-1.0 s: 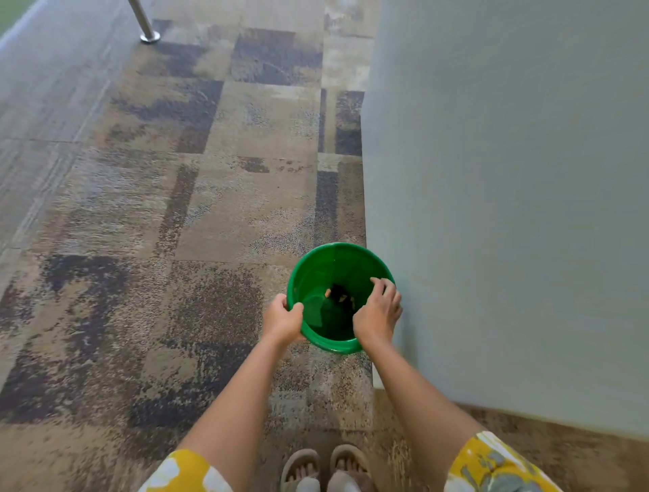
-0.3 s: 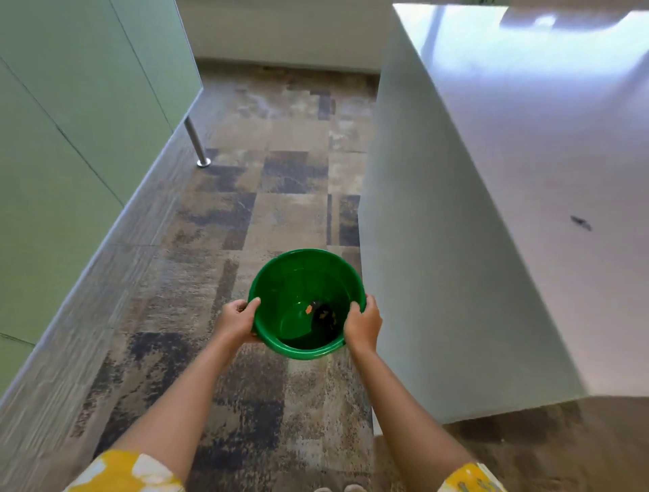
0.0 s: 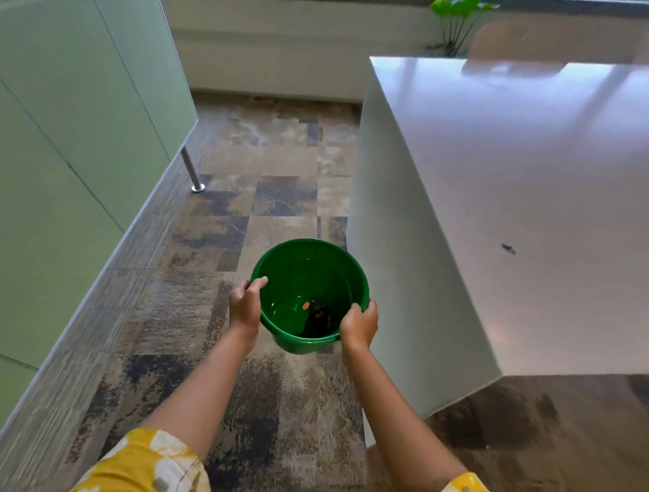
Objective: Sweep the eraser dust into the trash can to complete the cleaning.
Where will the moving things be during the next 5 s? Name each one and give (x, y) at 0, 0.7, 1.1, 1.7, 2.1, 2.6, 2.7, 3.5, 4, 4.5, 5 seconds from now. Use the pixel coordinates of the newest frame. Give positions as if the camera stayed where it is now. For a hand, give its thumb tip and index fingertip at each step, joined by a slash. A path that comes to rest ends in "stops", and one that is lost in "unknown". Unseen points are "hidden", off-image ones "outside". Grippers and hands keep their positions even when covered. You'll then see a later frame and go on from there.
green plastic trash can: (308, 294) (366, 297) (382, 309) (387, 264) (377, 279) (374, 281) (374, 283) stops
left hand: (263, 284)/(268, 284) (307, 273)/(312, 266) (318, 287)/(322, 277) (328, 255)/(327, 242) (319, 264)/(316, 254) (318, 271)/(319, 262) (318, 273)/(316, 265) (319, 274)/(321, 268) (317, 277)/(318, 272) (321, 277)/(326, 269) (318, 278)/(321, 272)
right hand: (357, 310)/(358, 297) (407, 326)/(413, 311) (418, 335)/(411, 331) (525, 279)/(515, 292) (555, 222)/(545, 220) (484, 245)/(507, 221) (478, 244)/(503, 221) (362, 284)/(380, 250) (377, 285)/(360, 274) (478, 231)/(516, 219) (364, 277)/(358, 281)

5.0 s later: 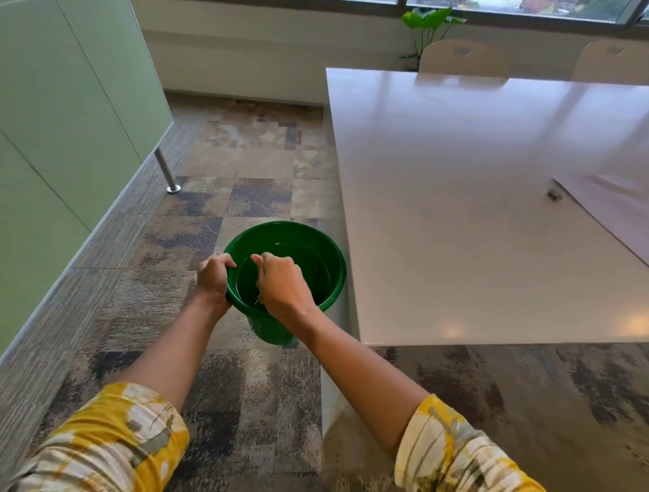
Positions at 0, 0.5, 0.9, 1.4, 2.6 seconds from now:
green plastic trash can: (285, 278) (284, 279) (284, 280) (268, 284) (253, 360)
left hand: (233, 269)/(234, 265) (235, 269)/(239, 261) (234, 272)/(236, 263) (218, 285)/(216, 279) (224, 375)/(217, 366)
right hand: (265, 268)/(265, 272) (395, 215)/(432, 207) (343, 237)/(381, 222) (275, 251)/(271, 273) (284, 364)/(284, 359)

